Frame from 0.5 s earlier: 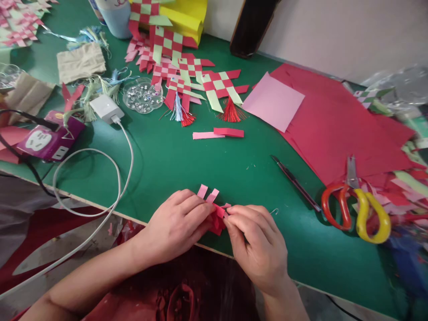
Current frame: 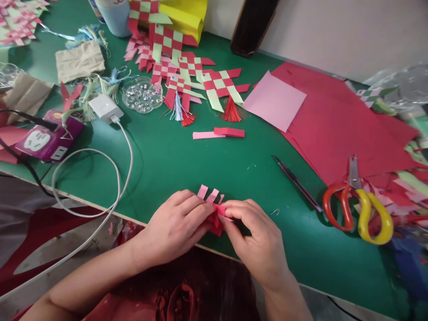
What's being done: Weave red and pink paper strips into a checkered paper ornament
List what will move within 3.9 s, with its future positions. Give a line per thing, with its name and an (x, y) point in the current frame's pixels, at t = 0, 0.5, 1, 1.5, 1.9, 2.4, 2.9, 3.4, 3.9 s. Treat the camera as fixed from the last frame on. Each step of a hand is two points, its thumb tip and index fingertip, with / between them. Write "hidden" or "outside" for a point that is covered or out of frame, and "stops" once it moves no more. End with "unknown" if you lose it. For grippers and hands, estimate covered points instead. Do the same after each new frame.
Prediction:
left hand: (210, 220)/(213, 216) (209, 218)/(216, 207) (211, 220)/(218, 210) (210, 220)/(220, 202) (212, 219)/(216, 205) (213, 220)/(219, 204) (212, 220)/(218, 206) (212, 220)/(215, 214) (211, 221)/(214, 215)
right hand: (225, 215)/(222, 216) (216, 219)/(214, 214) (224, 221)/(223, 220) (221, 220)/(219, 219) (223, 219)/(222, 217) (225, 225)/(220, 226) (226, 230)/(219, 227) (221, 233)/(215, 233) (222, 235)/(216, 236)

